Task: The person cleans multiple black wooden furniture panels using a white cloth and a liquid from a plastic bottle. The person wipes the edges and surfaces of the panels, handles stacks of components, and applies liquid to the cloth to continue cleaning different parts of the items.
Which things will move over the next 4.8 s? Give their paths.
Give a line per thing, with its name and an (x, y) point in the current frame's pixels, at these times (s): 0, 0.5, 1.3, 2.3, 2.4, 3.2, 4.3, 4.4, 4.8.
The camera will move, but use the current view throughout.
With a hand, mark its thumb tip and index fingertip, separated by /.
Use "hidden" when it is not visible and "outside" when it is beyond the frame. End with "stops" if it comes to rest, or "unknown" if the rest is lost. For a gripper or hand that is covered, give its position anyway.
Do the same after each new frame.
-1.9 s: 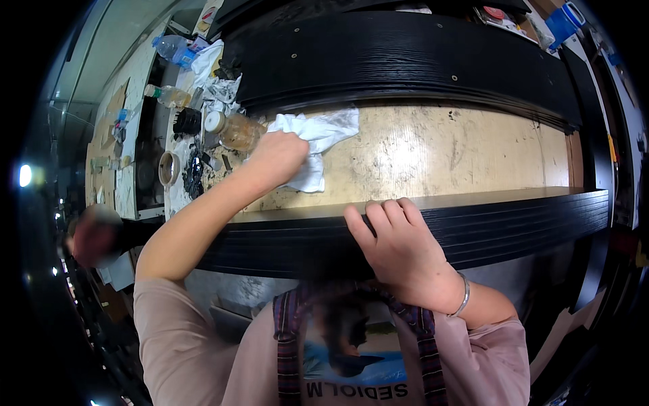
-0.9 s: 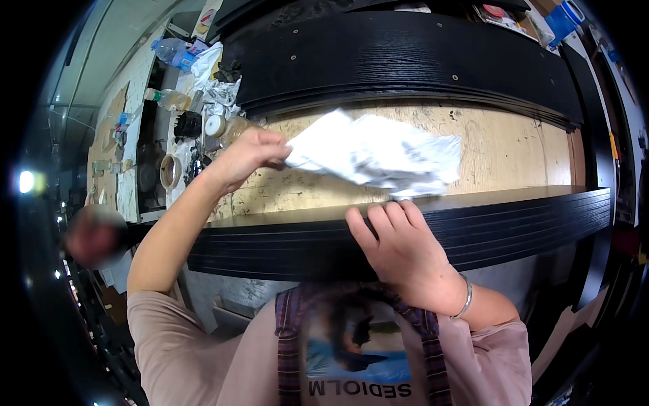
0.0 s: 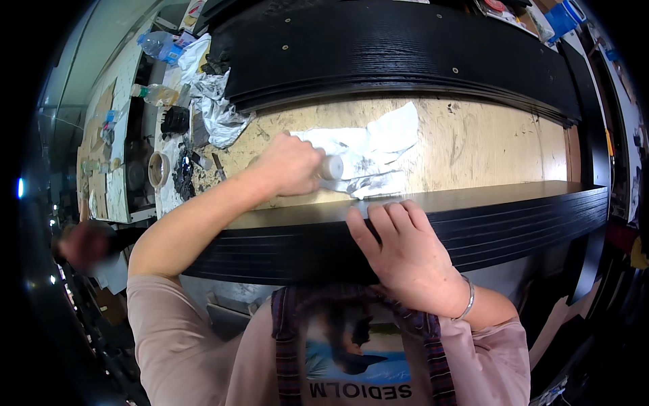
white cloth: (365, 152) (365, 152) (365, 152) (350, 158) (351, 159) (196, 262) (202, 284) (224, 279) (260, 261)
plastic bottle of amber liquid with white cap: (294, 166) (267, 171) (250, 173) (224, 131) stops
stack of long black wooden panels: (390, 238) (395, 239) (393, 239) (385, 239) (387, 239) (356, 245) (352, 239) (351, 242) (367, 246)
left hand: (310, 182)/(307, 167) (292, 182)/(287, 177) (279, 177)/(276, 172) (314, 161)/(315, 131) (314, 163)/(313, 136) (255, 263)/(255, 252) (294, 262)/(294, 258) (315, 264)/(316, 257) (334, 278)/(339, 260)

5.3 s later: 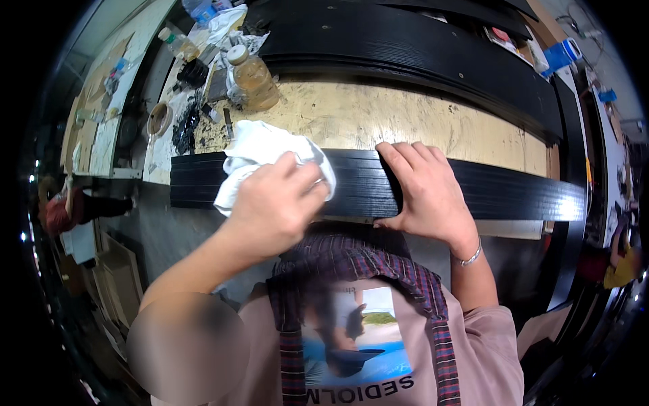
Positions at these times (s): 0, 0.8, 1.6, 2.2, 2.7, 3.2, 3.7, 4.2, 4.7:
white cloth: (266, 154) (241, 171) (123, 224) (195, 200) (136, 212) (158, 218) (250, 163) (226, 155) (292, 150)
stack of long black wooden panels: (373, 185) (363, 186) (344, 182) (353, 188) (353, 187) (355, 186) (376, 183) (368, 185) (379, 194)
left hand: (309, 205)/(331, 189) (323, 207)/(340, 196) (204, 177)/(205, 170) (265, 188)/(274, 185) (204, 186)/(209, 181) (224, 190)/(226, 185) (315, 182)/(320, 176) (304, 177)/(314, 168) (365, 194)/(370, 170)

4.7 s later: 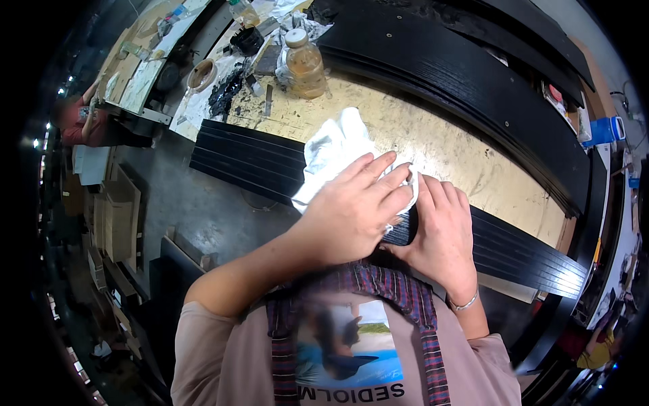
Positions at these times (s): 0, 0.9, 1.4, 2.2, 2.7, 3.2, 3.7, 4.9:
white cloth: (337, 152) (229, 129) (267, 132) (279, 137) (280, 145) (227, 111) (385, 129) (374, 119)
plastic bottle of amber liquid with white cap: (305, 66) (305, 66) (305, 66) (305, 66) (305, 66) (305, 66) (305, 66) (330, 61)
stack of long black wooden panels: (400, 218) (300, 159) (283, 156) (295, 158) (281, 157) (321, 175) (374, 201) (381, 201)
left hand: (387, 214)/(400, 194) (203, 125)/(208, 108) (234, 141)/(248, 124) (247, 163)/(245, 143) (255, 165)/(255, 148) (205, 111)/(210, 107) (385, 68)/(370, 69) (338, 67)/(344, 50)
right hand: (394, 239)/(416, 174) (296, 205)/(310, 120) (285, 192)/(286, 128) (293, 200)/(298, 130) (283, 196)/(287, 127) (332, 217)/(343, 134) (364, 229)/(382, 158) (369, 228)/(380, 166)

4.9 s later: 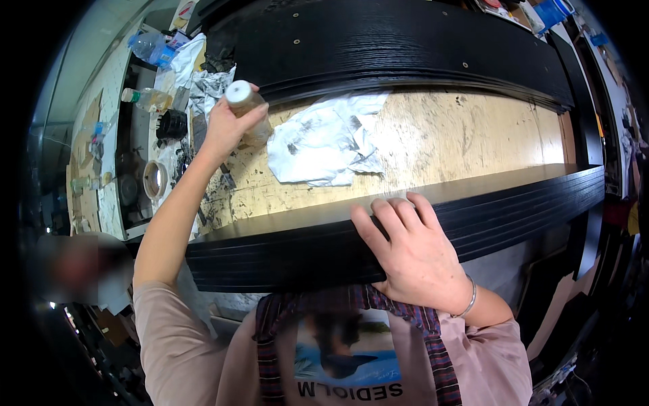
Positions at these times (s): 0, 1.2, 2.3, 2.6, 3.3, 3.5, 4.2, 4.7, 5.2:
white cloth: (324, 142) (324, 142) (324, 142) (324, 142) (160, 242) (246, 239) (231, 260) (204, 267) (205, 293)
plastic bottle of amber liquid with white cap: (249, 115) (233, 158) (215, 116) stops
stack of long black wooden panels: (380, 239) (384, 243) (370, 241) (371, 241) (356, 239) (364, 237) (363, 238) (365, 236) (348, 235)
left hand: (262, 112)/(256, 89) (273, 160)/(271, 154) (216, 129)/(212, 123) (284, 149)/(280, 121) (200, 280)/(186, 263) (300, 267)/(306, 247) (288, 260)/(287, 245) (266, 263)/(264, 254) (228, 278)/(227, 274)
right hand: (382, 264)/(361, 208) (377, 272)/(359, 210) (379, 269)/(361, 208) (381, 270)/(361, 207) (381, 264)/(361, 198) (381, 259)/(358, 193) (387, 265)/(362, 200) stops

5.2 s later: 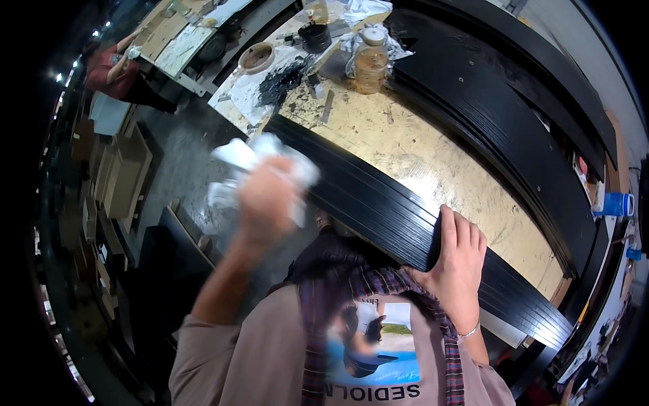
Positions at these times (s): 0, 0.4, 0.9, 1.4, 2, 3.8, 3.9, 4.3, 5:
white cloth: (259, 164) (261, 150) (231, 143) (310, 169) (245, 156) (314, 159) (299, 159) (302, 158) (300, 174)
stack of long black wooden panels: (408, 225) (405, 222) (409, 220) (414, 229) (386, 201) (347, 199) (345, 193) (353, 187) (358, 185)
left hand: (277, 175)/(280, 171) (298, 161)/(302, 155) (284, 141)/(289, 140) (350, 185)/(358, 183) (237, 126)/(246, 119) (289, 181)/(304, 161) (295, 169)/(309, 154) (300, 166)/(314, 152) (280, 182)/(290, 169)
right hand: (413, 269)/(447, 206) (417, 270)/(450, 208) (415, 270)/(450, 208) (415, 270)/(450, 208) (393, 260)/(433, 192) (340, 219)/(378, 172) (341, 219)/(378, 170) (351, 217)/(381, 167) (362, 218)/(378, 163)

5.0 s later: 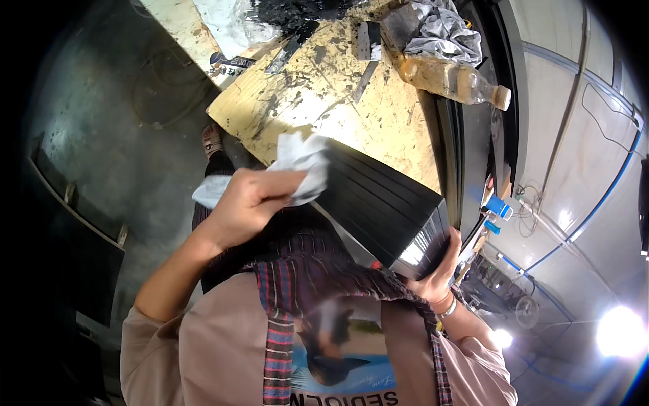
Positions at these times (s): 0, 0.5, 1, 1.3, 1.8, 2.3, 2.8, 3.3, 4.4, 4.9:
white cloth: (296, 164) (318, 145) (313, 134) (318, 129) (381, 166) (296, 146) (352, 166) (296, 168) (305, 147) (489, 238)
stack of long black wooden panels: (398, 218) (397, 216) (397, 216) (396, 218) (397, 264) (395, 221) (432, 228) (400, 216) (415, 236) (420, 255)
left hand: (292, 196)/(309, 177) (299, 180)/(313, 149) (323, 170)/(344, 151) (327, 168)/(354, 145) (362, 213)/(420, 218) (318, 195)/(344, 190) (358, 225)/(393, 233) (305, 214)/(338, 201) (291, 144)/(313, 105) (497, 238)/(495, 226)
right hand: (408, 259)/(442, 226) (407, 265)/(444, 226) (404, 275)/(448, 224) (408, 269)/(446, 228) (400, 274)/(445, 228) (398, 273)/(444, 229) (397, 274)/(443, 228) (402, 273)/(448, 225) (394, 270)/(446, 222) (421, 277)/(450, 259)

